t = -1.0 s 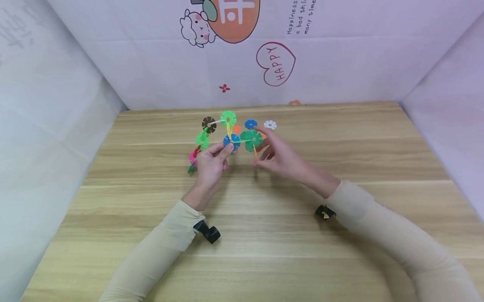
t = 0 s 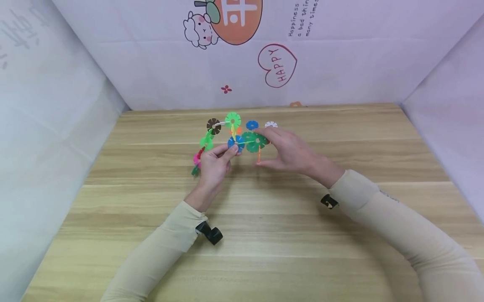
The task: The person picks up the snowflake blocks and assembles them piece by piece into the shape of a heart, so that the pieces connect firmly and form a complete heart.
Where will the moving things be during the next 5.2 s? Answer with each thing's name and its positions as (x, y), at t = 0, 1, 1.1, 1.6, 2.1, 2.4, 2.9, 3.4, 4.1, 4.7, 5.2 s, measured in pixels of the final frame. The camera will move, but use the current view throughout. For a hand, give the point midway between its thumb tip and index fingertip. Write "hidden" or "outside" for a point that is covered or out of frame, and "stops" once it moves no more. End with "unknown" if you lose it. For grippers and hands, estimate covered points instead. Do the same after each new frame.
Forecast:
multicolored snowflake block chain: (227, 140) (226, 141) (225, 138) (223, 135) (233, 152) (250, 185) (249, 191) (247, 198) (243, 202) (235, 200) (233, 200)
left hand: (243, 145) (241, 145) (240, 145) (236, 142) (227, 142) (248, 151) (250, 160) (249, 167) (250, 169) (236, 167) (235, 167)
right hand: (259, 148) (259, 150) (257, 148) (256, 153) (273, 137) (269, 148) (265, 155) (266, 164) (264, 167) (270, 148) (267, 132)

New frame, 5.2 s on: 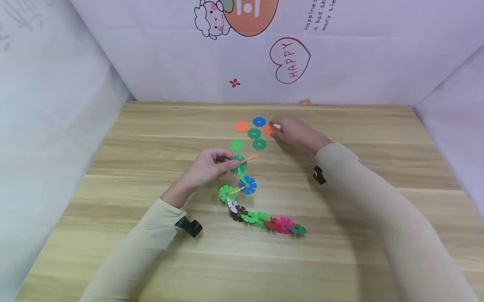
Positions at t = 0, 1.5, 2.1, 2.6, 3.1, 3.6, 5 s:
orange snowflake block: (268, 130) (275, 157) (274, 159) (273, 161) (272, 156) (270, 155) (268, 155)
left hand: (243, 165) (253, 166) (254, 167) (253, 170) (252, 164) (253, 163) (248, 162)
right hand: (275, 129) (282, 161) (280, 163) (279, 165) (277, 161) (277, 159) (272, 159)

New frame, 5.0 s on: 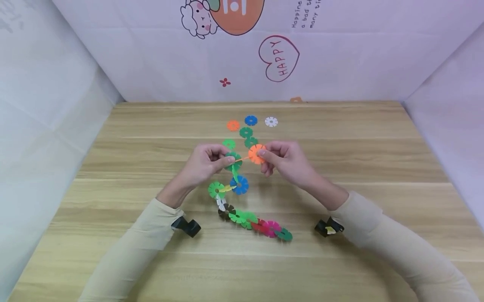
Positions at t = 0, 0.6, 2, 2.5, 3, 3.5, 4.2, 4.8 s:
orange snowflake block: (257, 154) (253, 152) (234, 156) (235, 157) (236, 156) stops
dark green snowflake block: (251, 142) (251, 142) (251, 142) (250, 144) (250, 152) (250, 160) (253, 159) (255, 159)
right hand: (262, 158) (258, 157) (255, 143) (257, 144) (260, 159) (258, 167) (261, 165) (261, 164)

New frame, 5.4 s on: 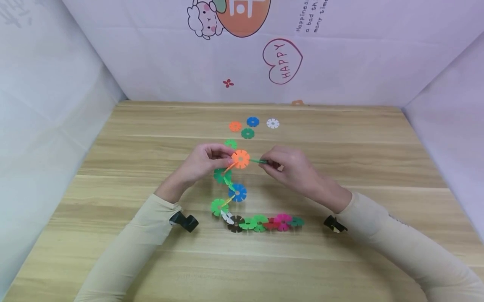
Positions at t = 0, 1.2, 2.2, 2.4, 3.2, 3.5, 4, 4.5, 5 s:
multicolored snowflake block chain: (230, 202) (229, 202) (224, 205) (222, 205) (218, 206) (217, 206) (218, 207) (219, 206) (223, 204)
orange snowflake block: (240, 159) (241, 160) (236, 161) (232, 161) (223, 162) (223, 162) (224, 162) (226, 162) (232, 161)
dark green snowflake block: (258, 161) (253, 161) (247, 163) (244, 161) (235, 161) (235, 160) (236, 160) (238, 160) (244, 160)
white snowflake block: (273, 123) (273, 123) (273, 123) (273, 123) (272, 124) (270, 123) (272, 128) (269, 144) (262, 160)
right hand: (265, 167) (260, 166) (254, 167) (256, 165) (280, 124) (277, 120) (278, 128) (275, 146) (269, 163)

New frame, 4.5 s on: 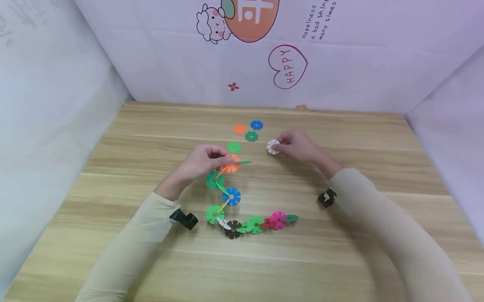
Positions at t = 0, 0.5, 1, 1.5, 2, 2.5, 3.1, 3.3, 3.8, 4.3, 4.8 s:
dark green snowflake block: (243, 162) (249, 162) (253, 165) (252, 166) (247, 166) (242, 166) (237, 165) (236, 165) (236, 165) (238, 164) (240, 165)
white snowflake block: (273, 147) (266, 162) (267, 164) (263, 166) (258, 166) (253, 165) (248, 164) (247, 164) (247, 165) (250, 164) (253, 164)
dark green snowflake block: (251, 136) (251, 136) (251, 136) (251, 136) (251, 136) (251, 136) (251, 136) (251, 136) (252, 137) (261, 152) (271, 163)
left hand: (238, 162) (244, 161) (248, 163) (247, 164) (243, 165) (238, 165) (232, 165) (231, 164) (230, 165) (233, 162) (234, 159)
right hand: (279, 149) (273, 166) (272, 168) (268, 171) (263, 171) (261, 171) (263, 141) (259, 137) (257, 138) (270, 153) (280, 166)

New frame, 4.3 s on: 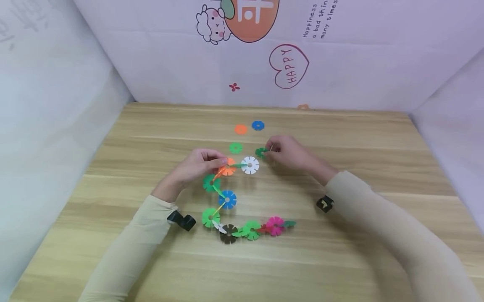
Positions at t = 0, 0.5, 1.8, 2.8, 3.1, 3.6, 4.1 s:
dark green snowflake block: (262, 153) (270, 164) (271, 168) (268, 171) (266, 169) (266, 165) (263, 163)
right hand: (270, 154) (280, 167) (279, 172) (277, 176) (274, 175) (272, 169) (269, 169)

